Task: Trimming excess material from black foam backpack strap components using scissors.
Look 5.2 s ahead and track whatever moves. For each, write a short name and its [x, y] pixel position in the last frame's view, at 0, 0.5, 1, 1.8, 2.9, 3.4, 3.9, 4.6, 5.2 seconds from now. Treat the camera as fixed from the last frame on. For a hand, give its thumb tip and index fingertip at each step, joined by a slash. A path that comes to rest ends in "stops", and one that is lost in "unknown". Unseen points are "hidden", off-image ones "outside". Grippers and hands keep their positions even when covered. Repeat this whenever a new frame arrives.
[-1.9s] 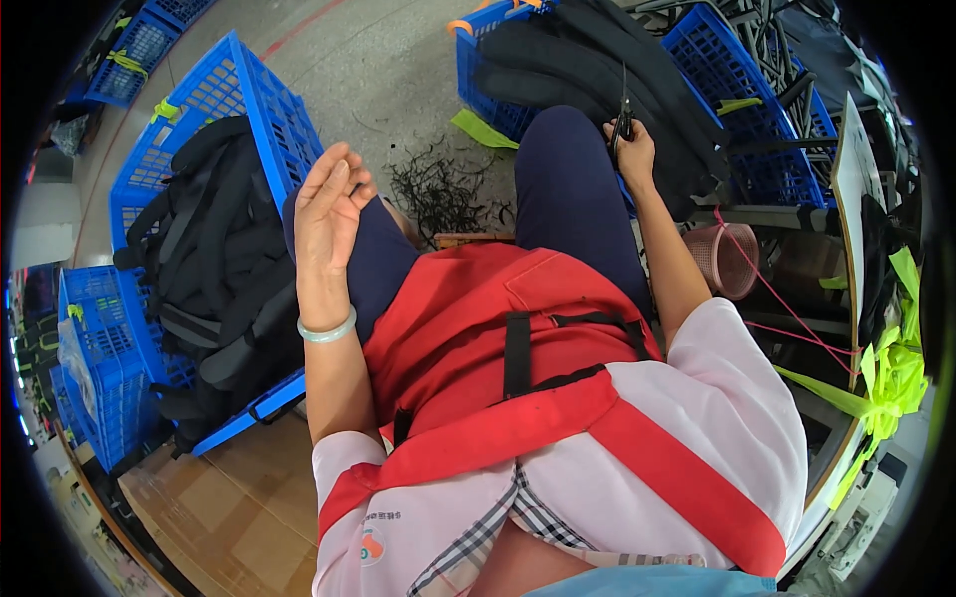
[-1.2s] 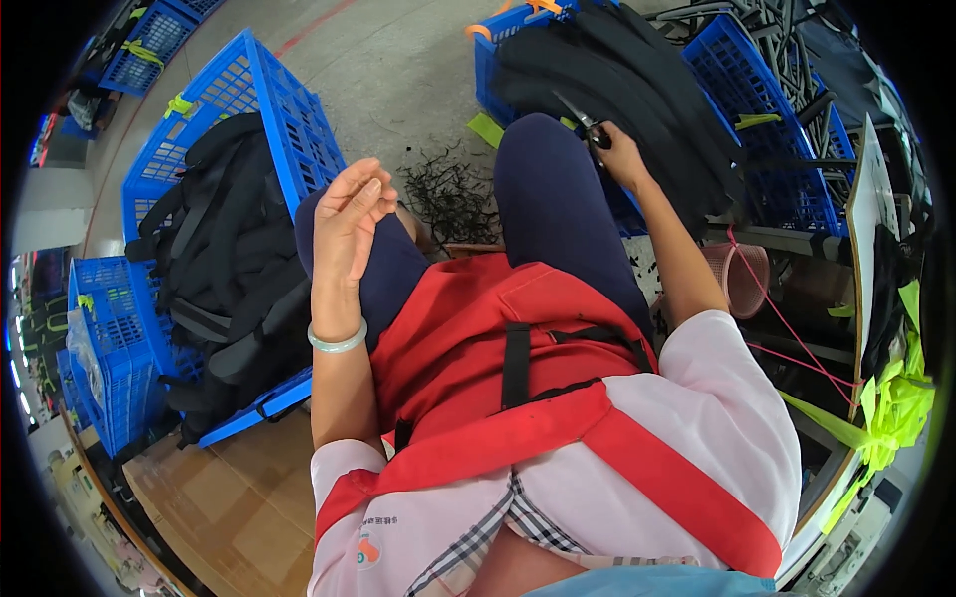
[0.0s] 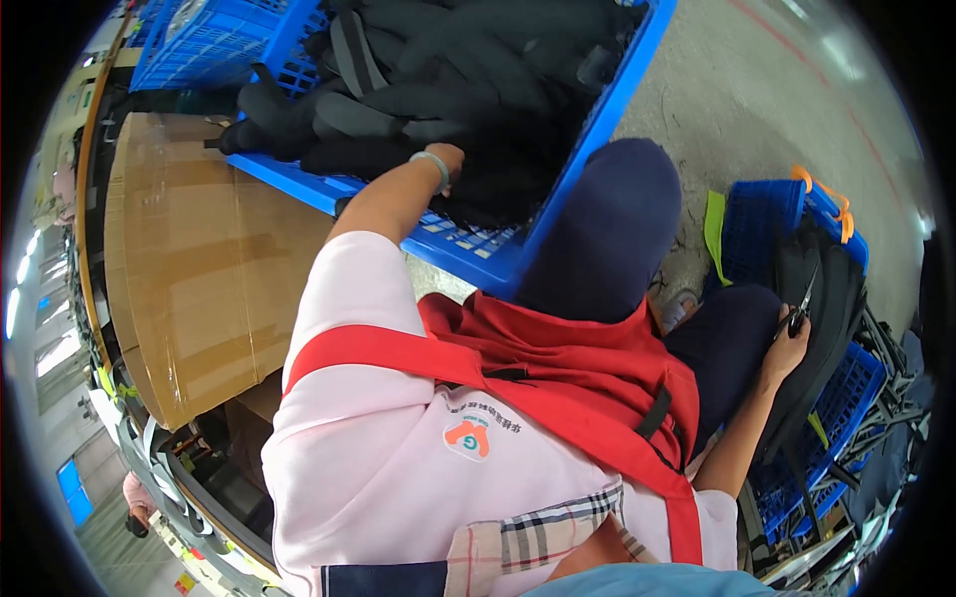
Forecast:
black-handled scissors: [802, 309] [785, 289] [787, 287] [783, 290] [792, 223] [736, 255] [763, 277] [751, 296] [727, 299]
curved black foam backpack strap: hidden hidden [439, 148] [452, 160] [536, 52] [695, 185] [678, 186] [674, 199] [665, 205]
left hand: [446, 195]/[450, 175] [467, 172]/[467, 141] [417, 196]/[422, 160] [410, 168]/[406, 132] [415, 68]/[428, 18] [567, 113]/[626, 80] [664, 260]/[675, 245] [672, 278]/[681, 261] [667, 291]/[674, 268]
right hand: [788, 308]/[794, 312] [779, 300]/[789, 296] [778, 303]/[789, 298] [779, 302]/[786, 299] [758, 241]/[776, 217] [685, 279]/[713, 262] [717, 285]/[719, 274] [704, 301]/[710, 296] [696, 309]/[699, 295]

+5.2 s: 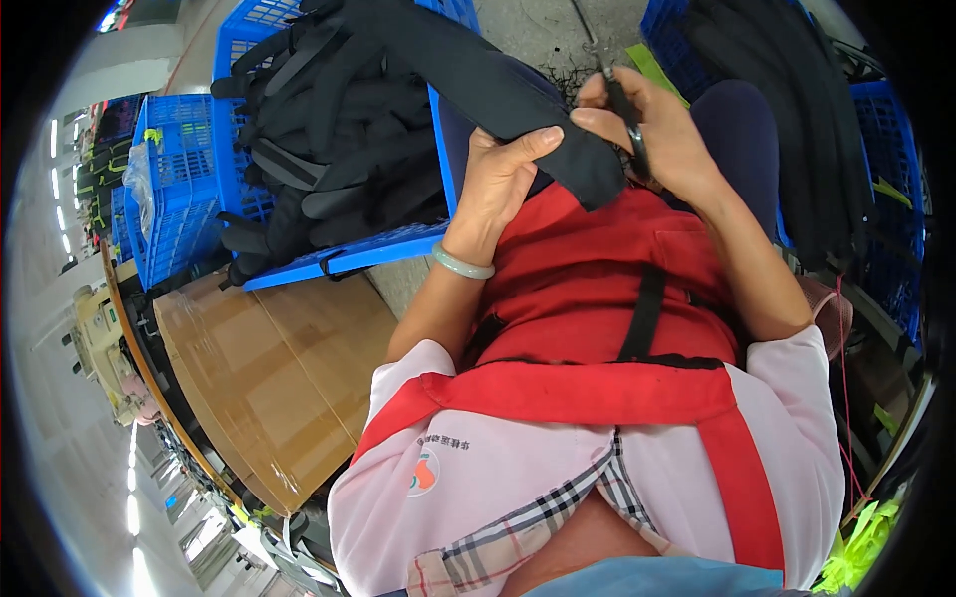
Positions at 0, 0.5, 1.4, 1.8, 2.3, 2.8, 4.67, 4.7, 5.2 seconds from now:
black-handled scissors: [612, 87] [634, 160] [612, 151] [609, 147] [606, 151] [606, 152] [589, 131] stops
curved black foam backpack strap: [471, 72] [465, 78] [458, 76] [453, 76] [476, 80] [464, 82] [479, 87] stops
left hand: [552, 129]/[540, 106] [548, 129]/[535, 112] [559, 140]/[548, 124] [558, 145]/[546, 126] [533, 126]/[532, 115] [534, 128]/[527, 115] [518, 104]/[507, 91] stops
right hand: [584, 119]/[591, 108] [640, 226]/[656, 175] [605, 205]/[635, 178] [609, 200]/[636, 173] [608, 224]/[625, 159] [603, 209]/[631, 173] [604, 171]/[605, 135] [603, 171]/[603, 133] [607, 173]/[602, 126]

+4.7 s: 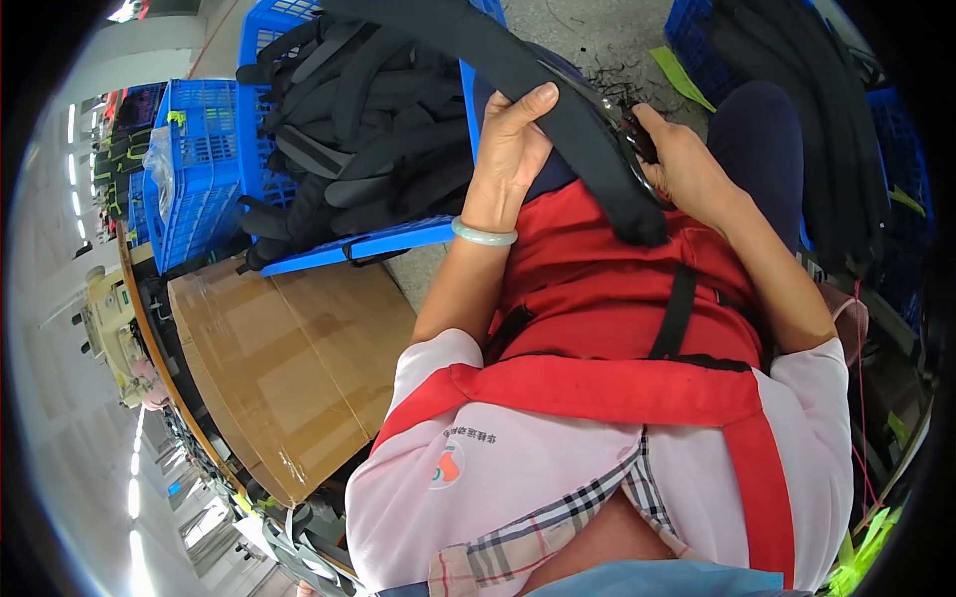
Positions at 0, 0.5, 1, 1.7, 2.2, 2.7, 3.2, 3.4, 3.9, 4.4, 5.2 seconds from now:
black-handled scissors: [620, 122] [619, 117] [611, 113] [615, 117] [615, 109] [609, 107] [648, 119] [647, 136] [624, 123] stops
left hand: [553, 90]/[542, 76] [548, 93]/[536, 77] [547, 91]/[534, 78] [548, 94]/[535, 80] [539, 86]/[529, 67] [538, 80]/[527, 65] [535, 83]/[520, 68] [535, 79]/[518, 65] [549, 87]/[533, 72] [542, 83]/[529, 68] [561, 98]/[548, 83]
right hand: [633, 163]/[633, 126] [637, 164]/[632, 118] [633, 158]/[628, 118] [635, 154]/[631, 123] [628, 146]/[631, 116] [613, 146]/[613, 114] [637, 166]/[653, 124] [640, 194]/[664, 146] [615, 176]/[640, 137] [622, 174]/[647, 146] [619, 168]/[645, 150]

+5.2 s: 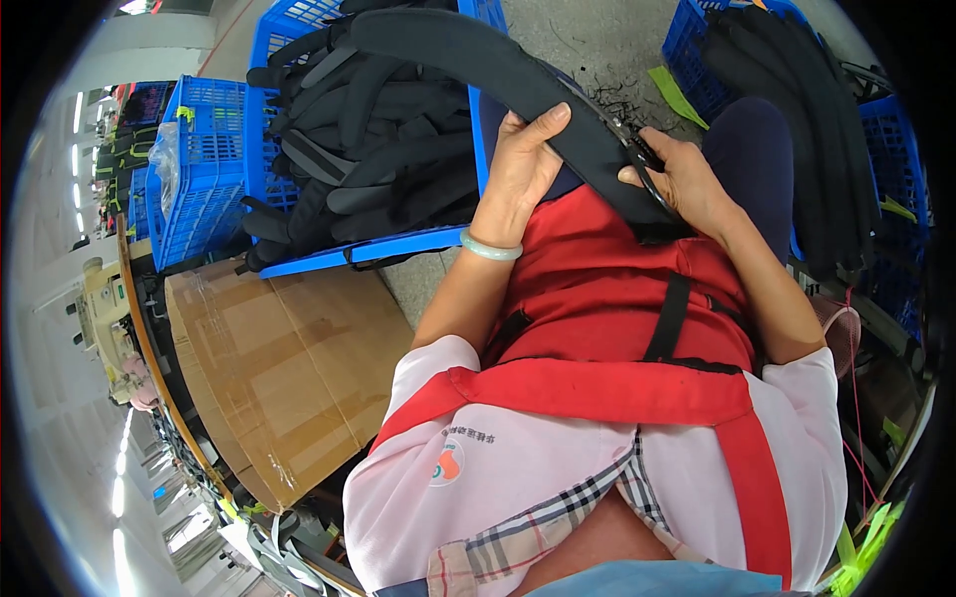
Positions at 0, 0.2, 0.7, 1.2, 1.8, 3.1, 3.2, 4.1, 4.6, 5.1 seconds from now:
black-handled scissors: [626, 137] [624, 137] [618, 140] [641, 118] [638, 152] [623, 137] [621, 135] [635, 105] [646, 100] [650, 90]
curved black foam backpack strap: [526, 87] [523, 87] [514, 93] [515, 89] [526, 96] [518, 85] [517, 89] [520, 52] [544, 39] [554, 24]
left hand: [563, 109]/[551, 94] [556, 110]/[545, 93] [537, 106]/[525, 88] [527, 98]/[516, 80] [541, 109]/[531, 90] [553, 105]/[541, 85] [557, 107]/[545, 89] [575, 72]/[557, 47] [588, 62]/[577, 43] [592, 42]/[575, 19]
right hand: [616, 176]/[640, 160] [617, 179]/[641, 160] [608, 191]/[628, 151] [630, 168]/[640, 139] [634, 201]/[655, 170] [610, 178]/[637, 156] [609, 175]/[636, 155] [618, 152]/[651, 117] [635, 142]/[659, 122] [643, 156]/[662, 104]

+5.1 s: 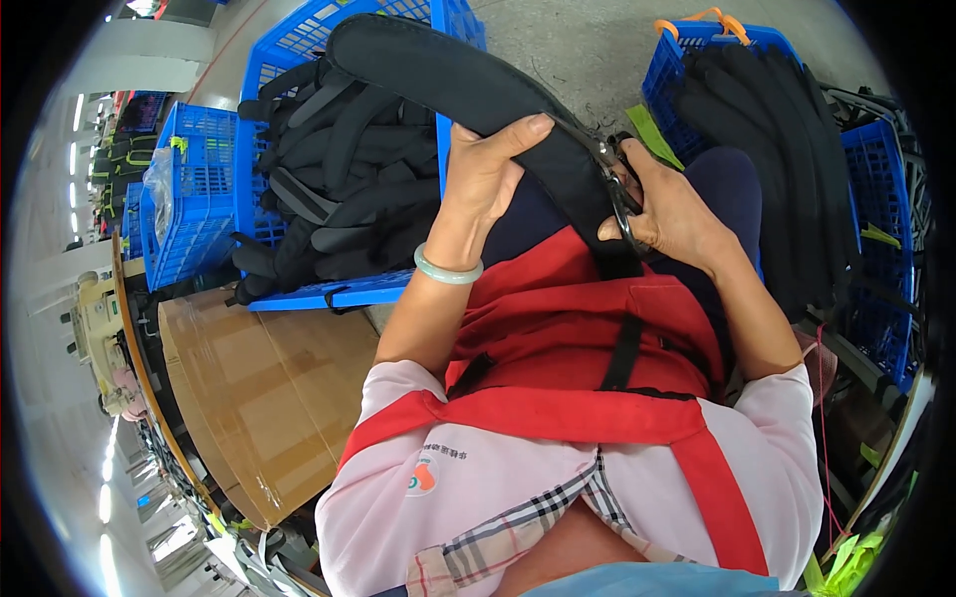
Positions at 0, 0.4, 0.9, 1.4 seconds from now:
left hand: [548, 123]/[533, 98] [556, 137]/[547, 115] [544, 127]/[531, 105] [519, 108]/[508, 89]
right hand: [595, 231]/[623, 170] [600, 217]/[632, 188] [600, 216]/[633, 172] [602, 209]/[637, 171]

